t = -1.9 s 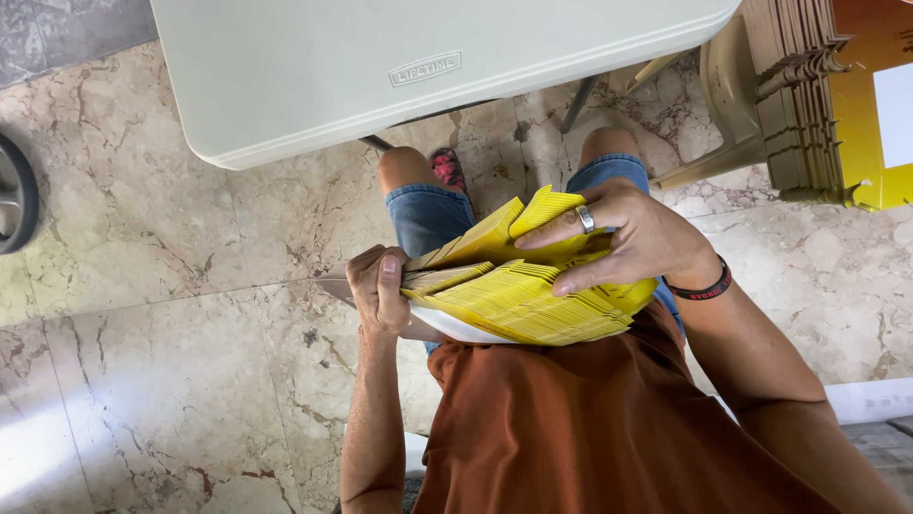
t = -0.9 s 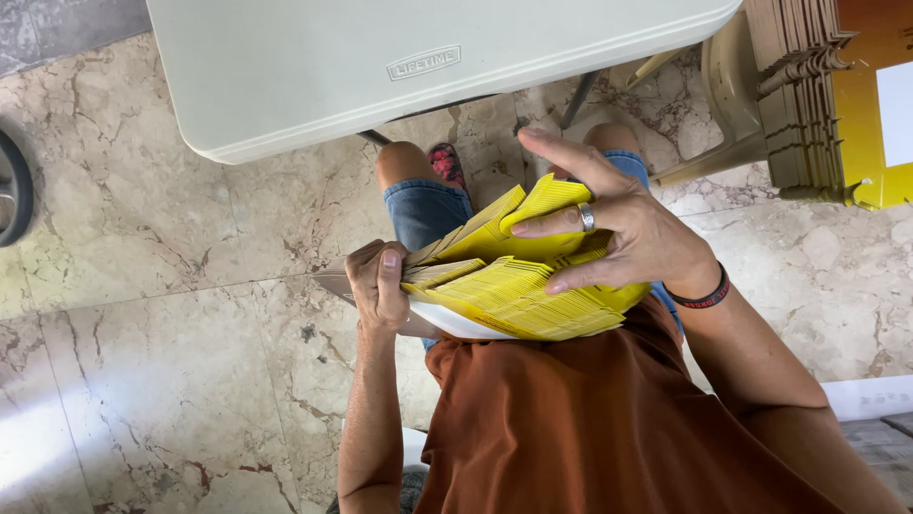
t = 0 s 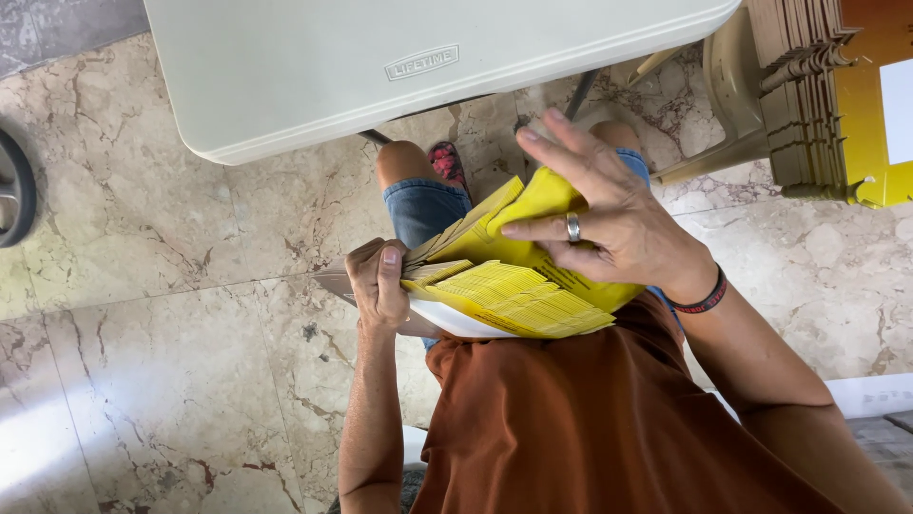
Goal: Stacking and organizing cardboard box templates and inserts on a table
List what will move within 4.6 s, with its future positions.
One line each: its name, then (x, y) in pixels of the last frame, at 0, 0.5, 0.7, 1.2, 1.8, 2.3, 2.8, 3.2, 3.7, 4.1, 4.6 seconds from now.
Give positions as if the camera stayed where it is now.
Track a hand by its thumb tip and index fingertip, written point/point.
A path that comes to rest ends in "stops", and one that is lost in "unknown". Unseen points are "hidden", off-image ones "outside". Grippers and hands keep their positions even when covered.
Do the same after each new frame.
right hand: (538, 227)/(505, 230) (532, 282)/(512, 228) (535, 278)/(513, 227) (541, 226)/(498, 227) (528, 277)/(506, 230) (516, 229)/(489, 230) (518, 293)/(495, 243) (519, 275)/(499, 240) (511, 246)/(484, 242) (508, 282)/(487, 238) (514, 274)/(493, 239)

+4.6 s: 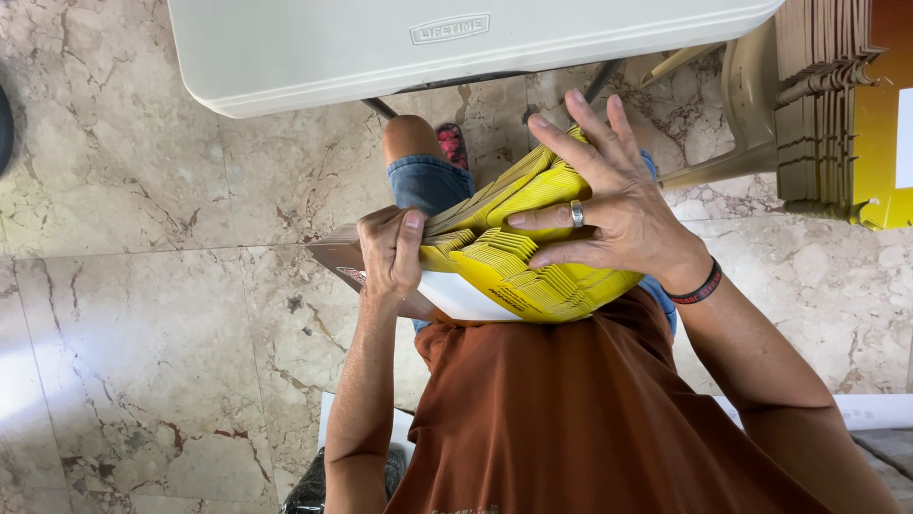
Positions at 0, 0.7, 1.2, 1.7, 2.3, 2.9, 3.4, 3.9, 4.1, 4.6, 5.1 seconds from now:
bundle of yellow and maroon box templates: (488, 257) (485, 253) (484, 253) (481, 253) (480, 252) (482, 253) (482, 252) (483, 238) (475, 254) (489, 233) (489, 233)
single yellow and maroon box template: hidden hidden hidden hidden hidden hidden (459, 251) (449, 240) (441, 251) outside outside
left hand: (413, 214)/(413, 244) (418, 209)/(417, 240) (418, 210)/(416, 242) (423, 206)/(416, 240) (422, 207)/(416, 241) (425, 202)/(417, 237) (522, 118)/(503, 136) (531, 107)/(513, 132) (469, 148)/(480, 106) (442, 64)/(401, 12) outside
right hand: (524, 259)/(509, 220) (528, 237)/(499, 225) (518, 257)/(500, 223) (521, 231)/(497, 229) (510, 259)/(497, 228) (508, 241)/(500, 221) (554, 184)/(569, 122) (555, 213)/(545, 193) (558, 213)/(564, 227) outside outside

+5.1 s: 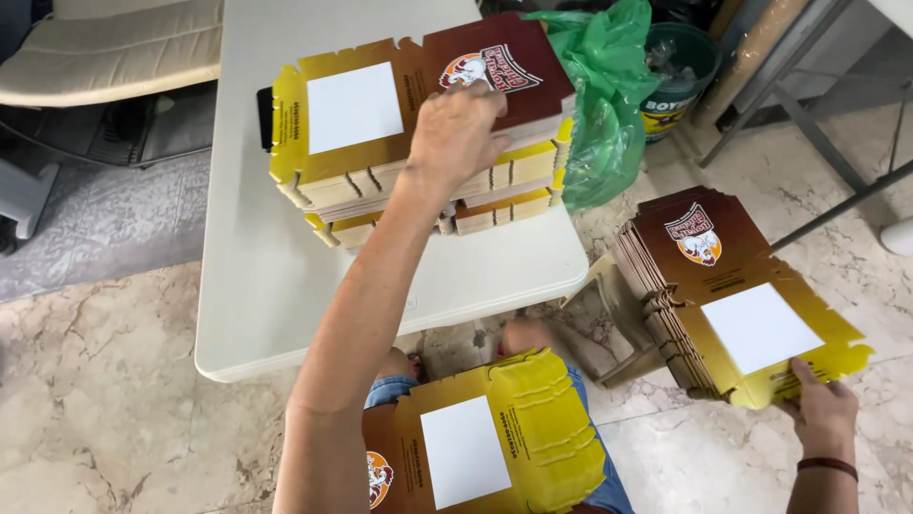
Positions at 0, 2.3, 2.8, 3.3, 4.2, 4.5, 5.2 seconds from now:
bundle of yellow and maroon box templates: (449, 450) (417, 452) (424, 456) (493, 429) (446, 277) (426, 261) (436, 245)
left hand: (510, 144)/(495, 116) (322, 440)/(323, 445) (354, 479)/(343, 463) (371, 485)/(342, 441) (314, 349)/(277, 323) (315, 307)/(275, 268) (298, 307)/(285, 292)

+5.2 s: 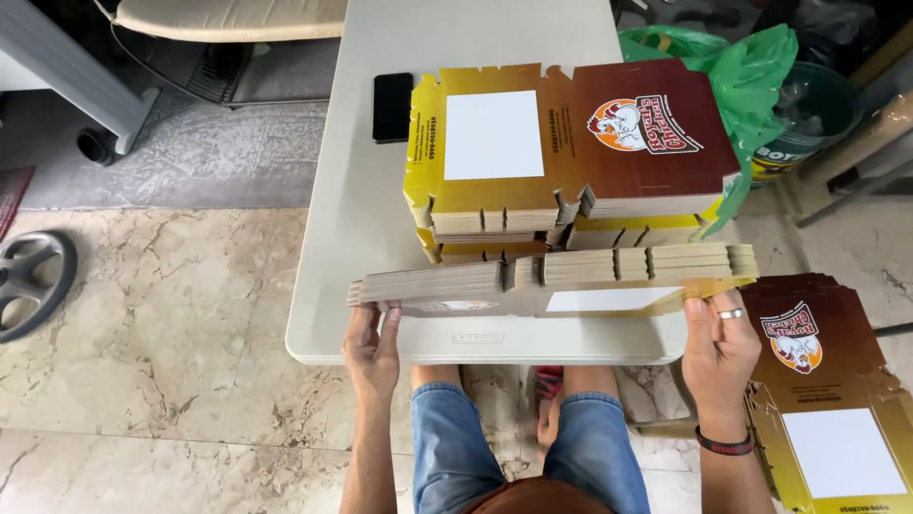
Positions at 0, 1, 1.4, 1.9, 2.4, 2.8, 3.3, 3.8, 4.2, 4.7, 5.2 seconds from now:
bundle of yellow and maroon box templates: (542, 281) (580, 85) (564, 113) (560, 122) stops
left hand: (395, 311)/(385, 292) (412, 65)/(403, 67) (424, 117)/(412, 120) (474, 48)/(434, 18) (699, 21)/(640, 57) (695, 25)/(640, 65) (693, 27)/(648, 63) (454, 99)/(434, 35) (440, 200)/(396, 133) (426, 204)/(385, 143) (430, 201)/(389, 143)
right hand: (697, 300)/(689, 308) (769, 48)/(772, 58) (719, 95)/(721, 96) (777, 113)/(783, 108) (700, 200)/(719, 198) (695, 201)/(720, 202) (688, 203)/(726, 215) (706, 204)/(744, 150) (698, 197)/(741, 155) (705, 196)/(732, 184) (701, 198)/(722, 191)

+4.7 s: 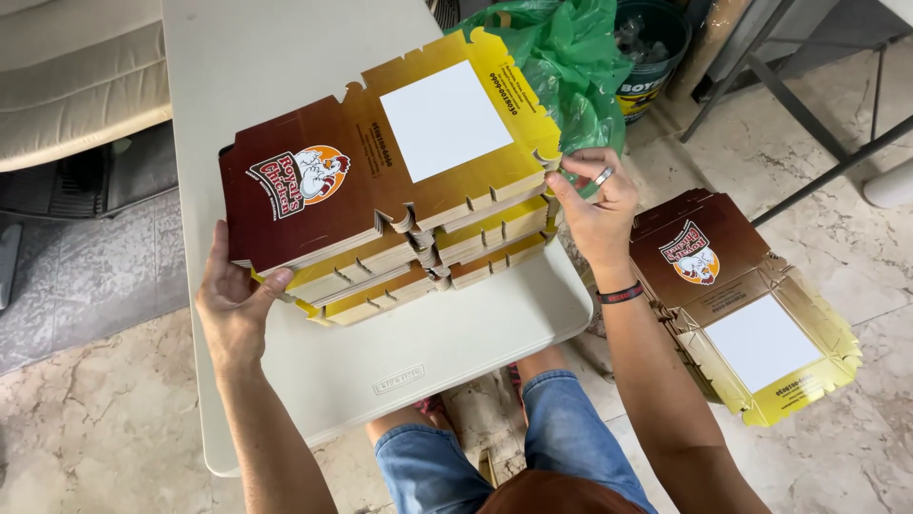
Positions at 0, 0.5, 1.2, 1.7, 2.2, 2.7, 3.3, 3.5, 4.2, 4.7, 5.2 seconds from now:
left hand: (290, 276)/(223, 232) (290, 273)/(225, 231) (495, 201)/(465, 164) (527, 179)/(500, 158) (517, 160)/(504, 167) (517, 157)/(500, 168) (509, 138)/(471, 169) (507, 138)/(468, 169) (519, 163)/(503, 172) (522, 177)/(506, 147) (512, 162)/(498, 155)
right hand: (544, 175)/(560, 157) (543, 177)/(557, 165) (557, 157)/(556, 142) (548, 160)/(541, 149) (550, 142)/(543, 144) (551, 150)/(547, 137) (537, 115)/(556, 137) (534, 126)/(546, 138) (634, 175)/(635, 176) (609, 159)/(607, 148) (546, 156)/(550, 167)

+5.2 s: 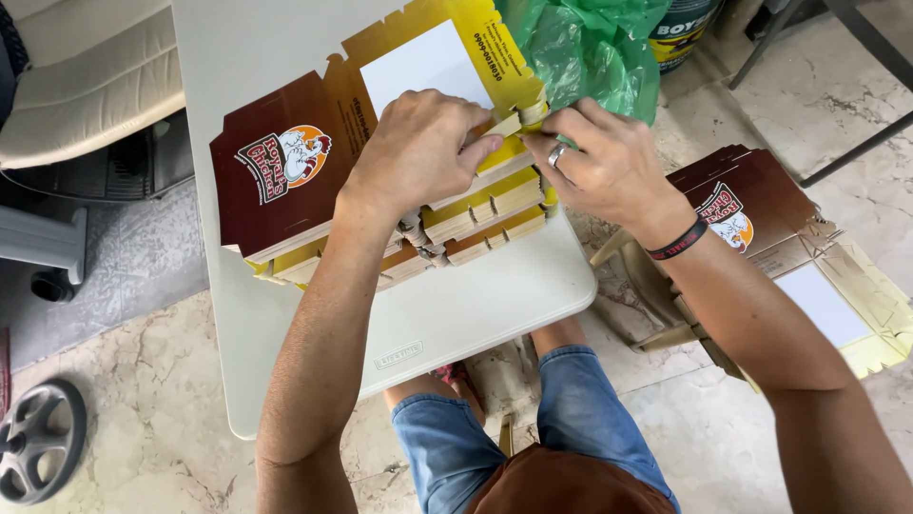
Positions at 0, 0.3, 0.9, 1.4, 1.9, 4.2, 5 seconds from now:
single yellow and maroon box template: (773, 261) (773, 261) (773, 261) (773, 261) (773, 261) (764, 283) (777, 266)
stack of yellow and maroon box templates: (762, 271) (762, 271) (762, 271) (762, 271) (762, 271) (757, 295) (760, 276)
left hand: (495, 142)/(482, 134) (499, 143)/(472, 145) (495, 141)/(475, 149) (509, 168)/(480, 126) (490, 134)/(483, 120) (697, 213)/(679, 198) (702, 203)/(669, 171)
right hand: (531, 133)/(537, 145) (539, 131)/(549, 152) (615, 169)/(621, 179) (725, 126)/(781, 62) (731, 366)/(751, 348) (825, 378)/(830, 398) (847, 328)/(830, 338)

